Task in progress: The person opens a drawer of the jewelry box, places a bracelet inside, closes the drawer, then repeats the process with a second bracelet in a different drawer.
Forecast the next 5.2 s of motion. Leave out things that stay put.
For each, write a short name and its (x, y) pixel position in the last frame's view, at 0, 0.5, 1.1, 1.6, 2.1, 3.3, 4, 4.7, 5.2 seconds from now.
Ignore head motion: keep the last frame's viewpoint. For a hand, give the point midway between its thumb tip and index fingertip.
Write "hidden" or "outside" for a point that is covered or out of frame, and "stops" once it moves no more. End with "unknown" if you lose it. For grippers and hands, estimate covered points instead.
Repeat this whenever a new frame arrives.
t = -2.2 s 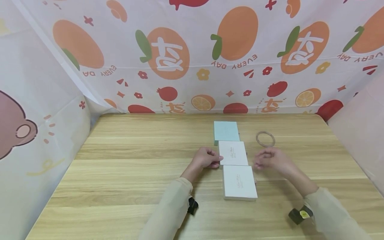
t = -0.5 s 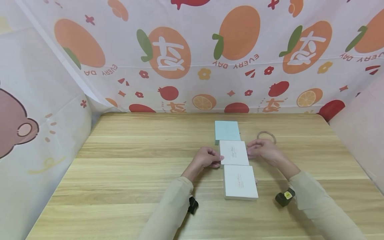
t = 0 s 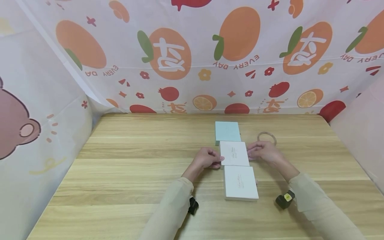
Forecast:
white jewelry box drawer with black lining: hidden hidden (249, 154) (251, 154) (254, 155) (257, 155) stops
right hand: (239, 152) (240, 152) (245, 152) (249, 152) (253, 152) (262, 152) (264, 153) (266, 148) (276, 142)

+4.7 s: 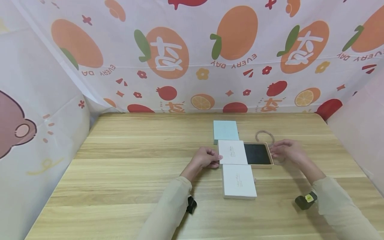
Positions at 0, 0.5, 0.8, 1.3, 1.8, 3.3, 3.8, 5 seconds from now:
pale pink bangle bracelet: hidden (277, 157) (277, 157) (277, 157) (277, 157) (280, 156) (284, 146) (266, 148)
right hand: (264, 147) (274, 141) (279, 140) (278, 143) (275, 147) (280, 145) (285, 138) (267, 139)

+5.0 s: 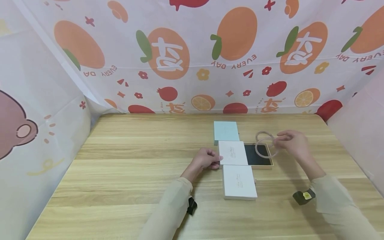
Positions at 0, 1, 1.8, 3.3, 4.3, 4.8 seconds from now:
pale pink bangle bracelet: (266, 148) (259, 152) (258, 153) (254, 154) stops
right hand: (267, 139) (259, 142) (260, 142) (264, 146) (262, 150) (262, 152)

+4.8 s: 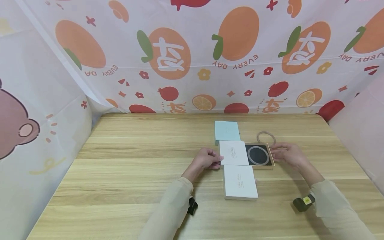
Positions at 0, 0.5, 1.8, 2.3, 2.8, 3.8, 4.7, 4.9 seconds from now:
white jewelry box drawer with black lining: (259, 155) (259, 155) (256, 155) (253, 154) (252, 154) hidden hidden hidden
right hand: (263, 152) (263, 152) (259, 150) (253, 150) (249, 150) (240, 150) stops

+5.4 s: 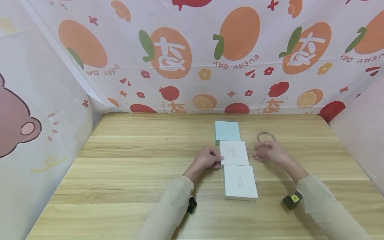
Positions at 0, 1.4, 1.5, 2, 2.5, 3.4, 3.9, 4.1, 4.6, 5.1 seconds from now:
left hand: (212, 160) (207, 144) (206, 143) (206, 140) stops

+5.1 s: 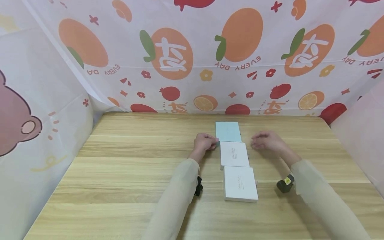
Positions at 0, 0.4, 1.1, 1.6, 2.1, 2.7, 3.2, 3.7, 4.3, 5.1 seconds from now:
light blue jewelry box drawer with black lining: hidden hidden hidden hidden (241, 132) (243, 133) (245, 133) (246, 134) (250, 134) (251, 134)
right hand: (243, 140) (239, 135) (234, 137) (234, 137) (238, 137) (241, 136) (244, 136) (248, 135) (253, 135) (256, 135)

